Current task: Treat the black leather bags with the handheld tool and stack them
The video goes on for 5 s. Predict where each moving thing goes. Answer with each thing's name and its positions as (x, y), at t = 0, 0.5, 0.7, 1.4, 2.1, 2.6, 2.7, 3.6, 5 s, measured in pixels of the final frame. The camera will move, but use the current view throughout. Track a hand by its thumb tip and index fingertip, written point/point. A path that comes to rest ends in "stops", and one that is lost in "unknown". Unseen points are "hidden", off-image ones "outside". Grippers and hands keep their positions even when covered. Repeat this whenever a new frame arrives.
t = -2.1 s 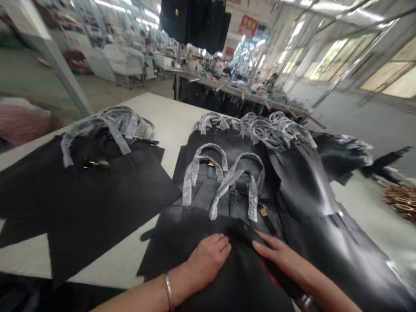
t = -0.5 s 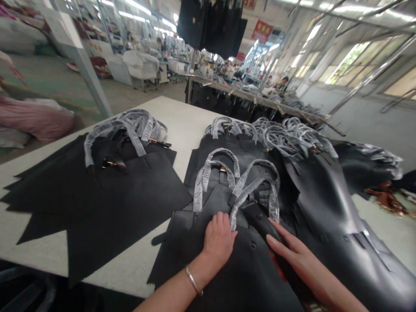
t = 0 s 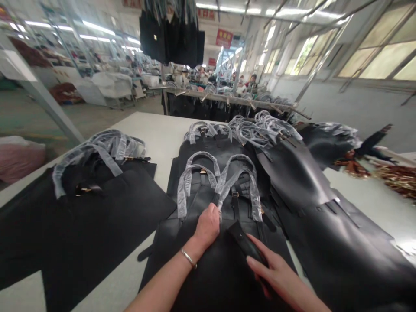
black handheld trimmer tool: (252, 256) (255, 255) (254, 253) (301, 249) (303, 289) (280, 283) (283, 287) (256, 262) hidden
black leather bag panel with wrapped handle: (228, 269) (224, 263) (224, 262) (193, 222) (220, 275) (217, 279) (219, 281) (212, 277) (213, 269)
left hand: (215, 213)/(218, 216) (217, 201)/(217, 207) (221, 202)/(221, 208) (212, 143)/(207, 151) (242, 259)/(246, 247) (243, 258)/(242, 246) (242, 258)/(243, 246) (224, 291)/(231, 275) (232, 238)/(234, 232)
right hand: (248, 255)/(247, 235) (256, 256)/(249, 234) (255, 251)/(246, 230) (306, 253)/(294, 233) (302, 286)/(290, 265) (282, 288)/(271, 264) (283, 292)/(271, 268) (243, 245)/(238, 241) unknown

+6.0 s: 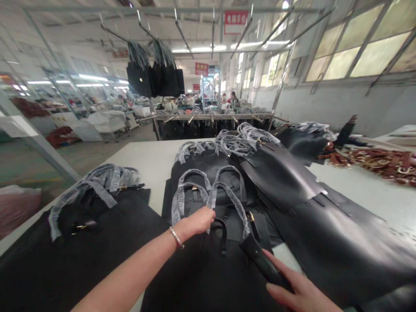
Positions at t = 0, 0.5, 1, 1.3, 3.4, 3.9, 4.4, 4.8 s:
black handheld trimmer tool: (265, 264) (254, 270) (261, 267) (263, 263) hidden hidden (272, 273) (299, 259)
black leather bag panel with wrapped handle: (211, 273) (216, 300) (217, 300) (216, 297) (103, 265) (82, 246) (108, 235) (108, 235)
black leather bag panel with wrapped handle: hidden hidden hidden hidden (218, 198) (218, 198) (215, 263) (225, 262)
left hand: (212, 221)/(215, 226) (224, 254)/(228, 253) (227, 252)/(233, 253) (227, 252)/(235, 261) (74, 236)/(56, 246) (45, 205)/(26, 203) (231, 235)/(235, 228) (238, 223)/(238, 218)
right hand: (269, 281)/(261, 251) (255, 276)/(246, 252) (256, 266)/(249, 248) (257, 259)/(255, 240) unknown

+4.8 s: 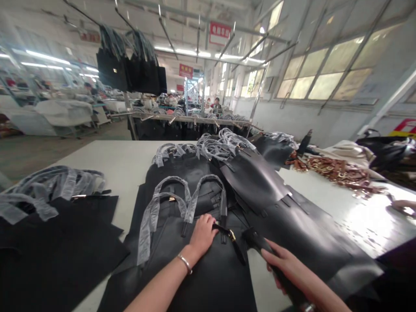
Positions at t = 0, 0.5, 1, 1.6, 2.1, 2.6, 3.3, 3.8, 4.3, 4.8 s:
black handheld trimmer tool: (270, 260) (273, 266) (263, 260) (252, 262) (237, 266) (231, 275) (231, 272) (222, 266) (225, 259) (233, 246)
black leather bag panel with wrapped handle: (202, 273) (200, 285) (198, 289) (195, 287) (195, 300) (198, 302) (197, 304) (197, 302) (194, 296) (198, 290)
left hand: (217, 229)/(216, 224) (220, 240)/(222, 242) (212, 252)/(218, 249) (200, 254)/(208, 251) (208, 267)/(201, 258) (210, 270)/(209, 257) (195, 257)/(195, 249) (200, 259)/(202, 251) (192, 239)/(196, 249) (180, 218)/(193, 220)
right hand: (262, 249)/(258, 239) (260, 250)/(255, 245) (253, 249)/(250, 237) (236, 246)/(234, 252) (233, 265)/(231, 251) (222, 272)/(220, 257) (227, 279)/(226, 255) (216, 264)/(214, 243) (223, 266)/(222, 246) (221, 243)/(222, 228)

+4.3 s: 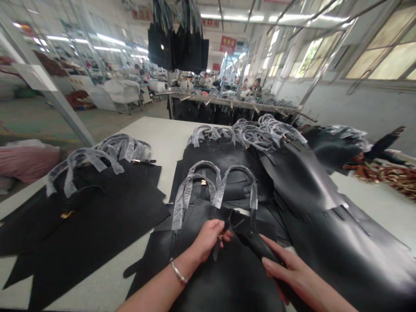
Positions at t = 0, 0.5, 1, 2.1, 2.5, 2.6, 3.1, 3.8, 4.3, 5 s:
black handheld trimmer tool: (261, 250) (271, 240) (258, 240) (231, 231) (232, 222) (240, 221) (250, 240) (252, 240) (235, 243) (264, 254)
black leather bag panel with wrapped handle: (224, 269) (229, 266) (225, 260) (224, 255) (225, 251) (226, 250) (225, 254) (233, 259) (224, 263) (234, 273)
left hand: (226, 220)/(228, 230) (219, 198)/(230, 203) (220, 250)/(227, 237) (242, 257)/(240, 240) (235, 254)/(237, 237) (224, 241)/(227, 226) (216, 204)/(215, 205) (222, 212)/(222, 215) (212, 232)/(210, 222) (220, 241)/(226, 247)
right hand: (262, 256)/(257, 236) (260, 233)/(258, 219) (243, 223)/(241, 225) (216, 220)/(215, 223) (220, 213)/(221, 206) (227, 213)/(228, 205) (242, 235)/(241, 221) (244, 231)/(241, 219) (233, 248)/(229, 226) (255, 248)/(254, 231)

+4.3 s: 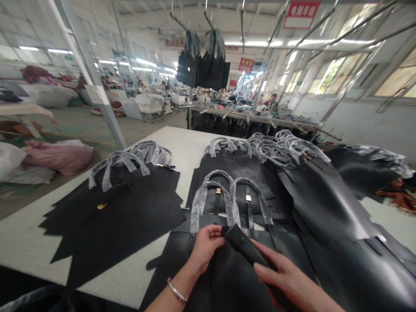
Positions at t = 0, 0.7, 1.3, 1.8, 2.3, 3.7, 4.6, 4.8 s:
black handheld trimmer tool: (254, 257) (285, 275) (276, 281) (352, 301) outside outside outside outside
black leather bag panel with wrapped handle: (240, 277) (250, 292) (249, 296) (257, 301) (238, 286) (258, 278) (258, 304) (259, 306)
left hand: (229, 242)/(226, 232) (235, 254)/(241, 261) (231, 255)/(238, 263) (223, 236)/(223, 228) (216, 226)/(211, 218) (292, 209)/(281, 209) (276, 303)/(278, 287) (277, 303)/(277, 289)
right hand: (252, 260)/(246, 239) (275, 266)/(272, 249) (260, 266)/(254, 252) (341, 286)/(331, 264) outside outside outside/(313, 300) (317, 306)/(305, 291)

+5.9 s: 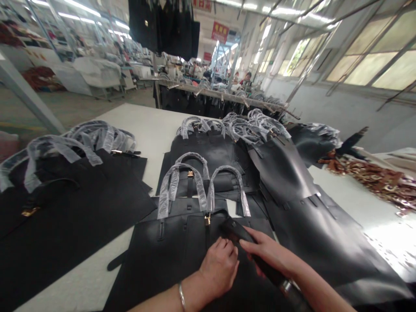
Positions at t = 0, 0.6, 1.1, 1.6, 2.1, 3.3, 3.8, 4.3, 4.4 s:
black handheld trimmer tool: (257, 249) (294, 251) (277, 247) (237, 249) (223, 246) hidden hidden (260, 247) (260, 249)
black leather bag panel with wrapped handle: (228, 269) (228, 265) (229, 268) (225, 268) (225, 268) (218, 212) (220, 221) (90, 239) (58, 221)
left hand: (238, 262)/(239, 252) (235, 262)/(237, 255) (232, 268)/(236, 253) (230, 284)/(233, 264) (231, 289)/(234, 273) (215, 213)/(210, 203) (215, 210)/(204, 195) (86, 144)/(74, 137) (47, 131)/(13, 127)
right hand: (241, 243)/(235, 232) (281, 232)/(284, 239) (268, 239)/(264, 233) (225, 248)/(220, 231) (208, 245)/(204, 234) unknown

